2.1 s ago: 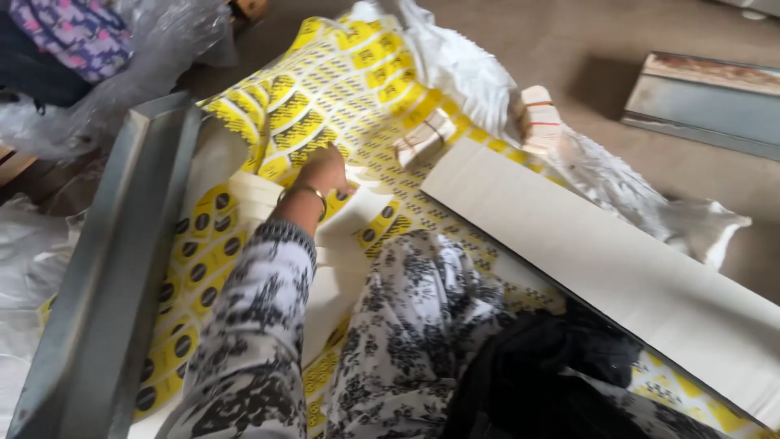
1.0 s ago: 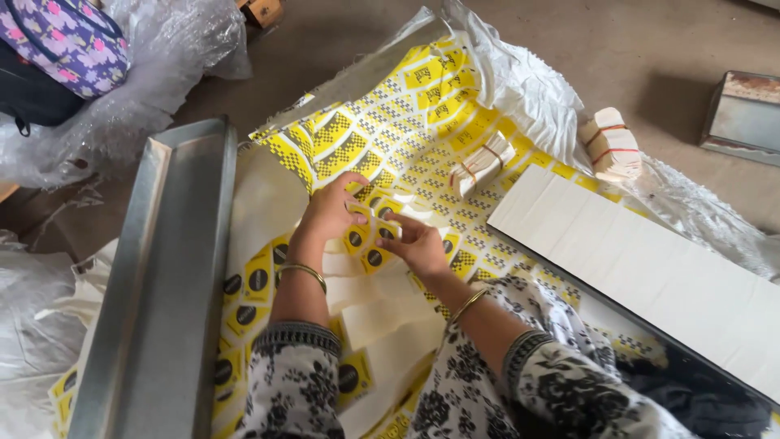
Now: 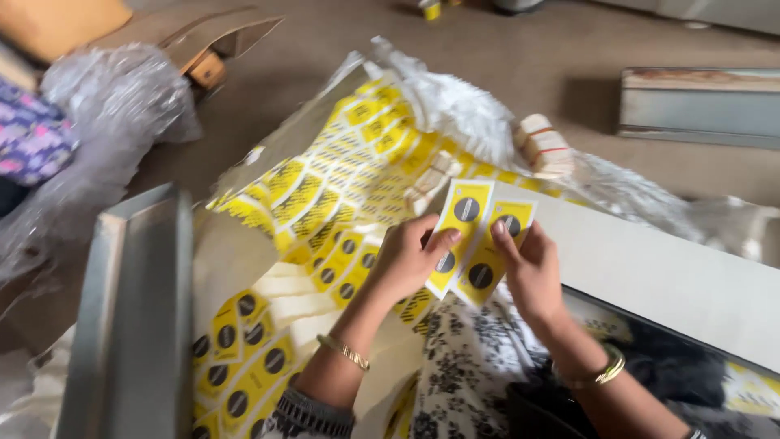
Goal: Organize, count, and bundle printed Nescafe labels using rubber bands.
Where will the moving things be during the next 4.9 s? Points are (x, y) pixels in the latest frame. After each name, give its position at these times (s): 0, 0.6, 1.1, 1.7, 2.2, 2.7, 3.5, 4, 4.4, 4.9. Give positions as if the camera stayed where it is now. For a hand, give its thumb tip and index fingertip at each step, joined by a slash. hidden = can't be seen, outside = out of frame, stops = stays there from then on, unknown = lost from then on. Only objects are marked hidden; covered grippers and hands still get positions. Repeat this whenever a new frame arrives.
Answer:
first bunch of yellow Nescafe labels: (478, 244) (574, 297) (461, 330) (445, 342) (456, 341) outside outside outside outside outside
left hand: (462, 243)/(452, 242) (558, 296)/(552, 299) (445, 355)/(425, 307) (407, 376)/(405, 326) (448, 341)/(450, 323) (766, 270)/outside outside outside outside outside
right hand: (472, 250)/(470, 238) (617, 269)/(575, 265) (493, 336)/(489, 312) (474, 346)/(462, 325) (491, 344)/(479, 316) outside outside outside outside outside

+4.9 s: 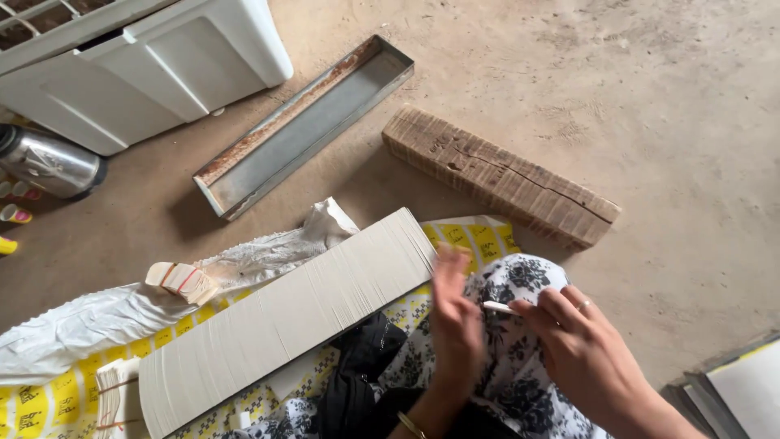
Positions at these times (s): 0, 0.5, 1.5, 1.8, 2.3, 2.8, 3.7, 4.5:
first bunch of yellow Nescafe labels: (505, 309) (494, 262) (427, 215) (422, 226) (422, 223) (420, 225) (420, 231) (425, 227)
left hand: (486, 304)/(472, 250) (479, 258)/(483, 248) (416, 217)/(378, 182) (415, 206)/(360, 179) (414, 208)/(358, 178) (408, 213)/(357, 176) (411, 206)/(353, 181) (415, 212)/(361, 180)
right hand: (543, 345)/(516, 308) (530, 282)/(515, 264) (419, 196)/(431, 193) (414, 212)/(417, 208) (419, 216)/(430, 212) (424, 232)/(434, 231) (406, 208)/(415, 209) (425, 224)/(435, 221)

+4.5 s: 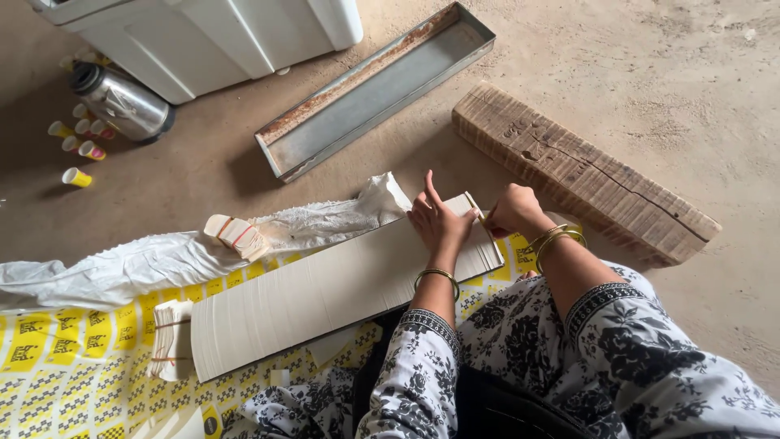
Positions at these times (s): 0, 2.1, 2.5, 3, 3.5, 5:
second bunch of yellow Nescafe labels: hidden outside outside outside (191, 438) outside
left hand: (478, 213)/(425, 172) outside/(62, 431) outside/(132, 436) outside outside outside
right hand: (485, 226)/(497, 224) (458, 225)/(444, 218) outside/(184, 400) outside/(193, 437) (187, 419)/(198, 419) outside

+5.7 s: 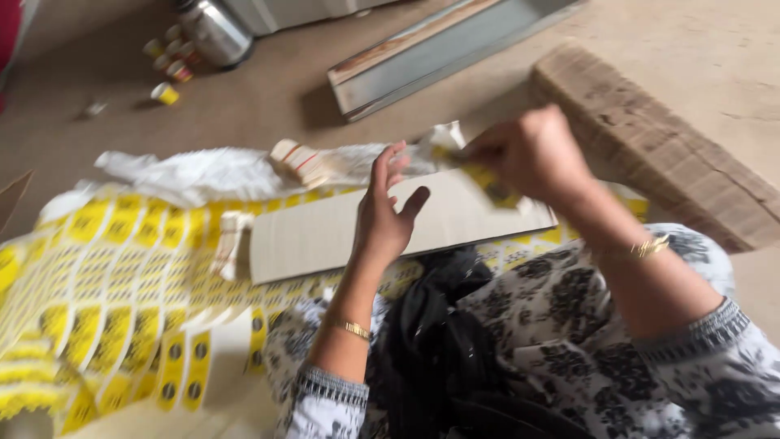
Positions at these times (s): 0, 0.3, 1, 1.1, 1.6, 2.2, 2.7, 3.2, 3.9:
second bunch of yellow Nescafe labels: (480, 176) (564, 168) (538, 184) (539, 186) (551, 198) (547, 199) (545, 193) (558, 181) (564, 178)
left hand: (420, 186)/(415, 167) (525, 165)/(507, 122) (544, 166)/(496, 120) (541, 166)/(493, 118) (548, 172)/(510, 120) (542, 164)/(502, 113) (546, 170)/(510, 111) (555, 167)/(520, 108) (558, 163)/(524, 106)
right hand: (469, 164)/(467, 154) (559, 149)/(575, 139) (536, 168)/(544, 162) (530, 166)/(538, 162) (533, 167)/(546, 167) (526, 171)/(541, 170) (553, 208)/(556, 209) (569, 201)/(579, 190) (571, 200)/(579, 196)

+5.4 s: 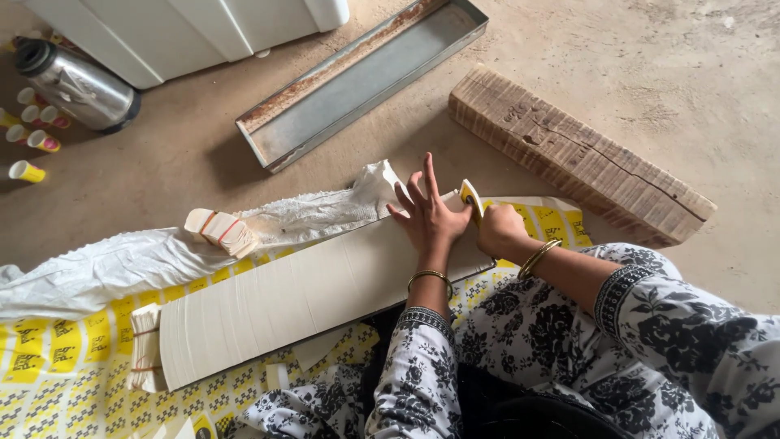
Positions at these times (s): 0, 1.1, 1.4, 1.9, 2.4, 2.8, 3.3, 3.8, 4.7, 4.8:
left hand: (470, 205)/(423, 155) (470, 207)/(423, 155) (472, 203)/(423, 155) (472, 204)/(421, 151) (472, 199)/(429, 144) (464, 197)/(423, 143) (474, 194)/(428, 141) stops
right hand: (488, 244)/(496, 230) (470, 196)/(483, 205) (464, 199)/(471, 194) (469, 205)/(482, 208) (494, 223)/(504, 222) (489, 222)/(495, 218) (474, 206)/(477, 200) (469, 197)/(475, 196) (482, 215)/(488, 213) (482, 215)/(489, 215)

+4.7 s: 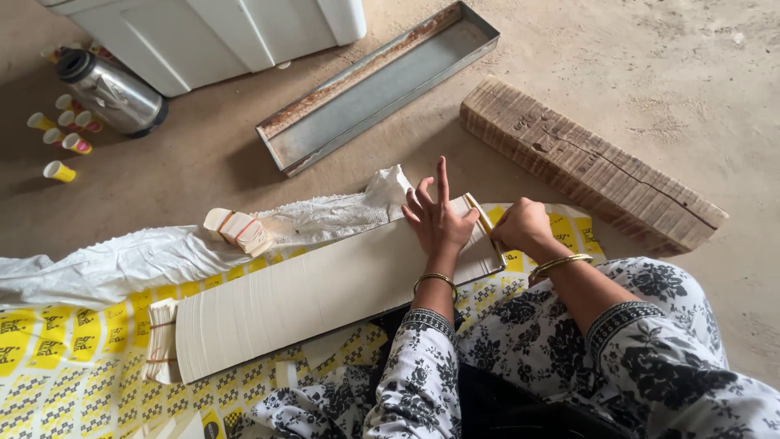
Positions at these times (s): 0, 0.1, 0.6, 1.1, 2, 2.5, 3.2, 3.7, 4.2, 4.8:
long tray packed with white-edged labels: (336, 290) (336, 290) (336, 290) (336, 291) (399, 271) (399, 273) (420, 266) stops
cream label bundle with red rubber bands: (239, 232) (239, 232) (239, 232) (239, 232) (239, 232) (239, 232) (239, 232) (243, 222) (267, 400) (214, 385)
left hand: (475, 212)/(441, 159) (477, 212)/(442, 160) (479, 219)/(450, 170) (205, 299)/(173, 305) (220, 306)/(205, 318) (215, 306)/(211, 317) (220, 250)/(180, 247) (253, 217)/(211, 208) (241, 377)/(270, 353) (235, 356)/(226, 346)
right hand: (495, 234)/(501, 232) (495, 234)/(501, 234) (507, 228)/(513, 227) (480, 223)/(497, 237) (518, 158)/(536, 138) (546, 273)/(543, 273) (575, 256)/(571, 267) (535, 157)/(540, 153) (317, 309)/(311, 312) (361, 375)/(352, 364)

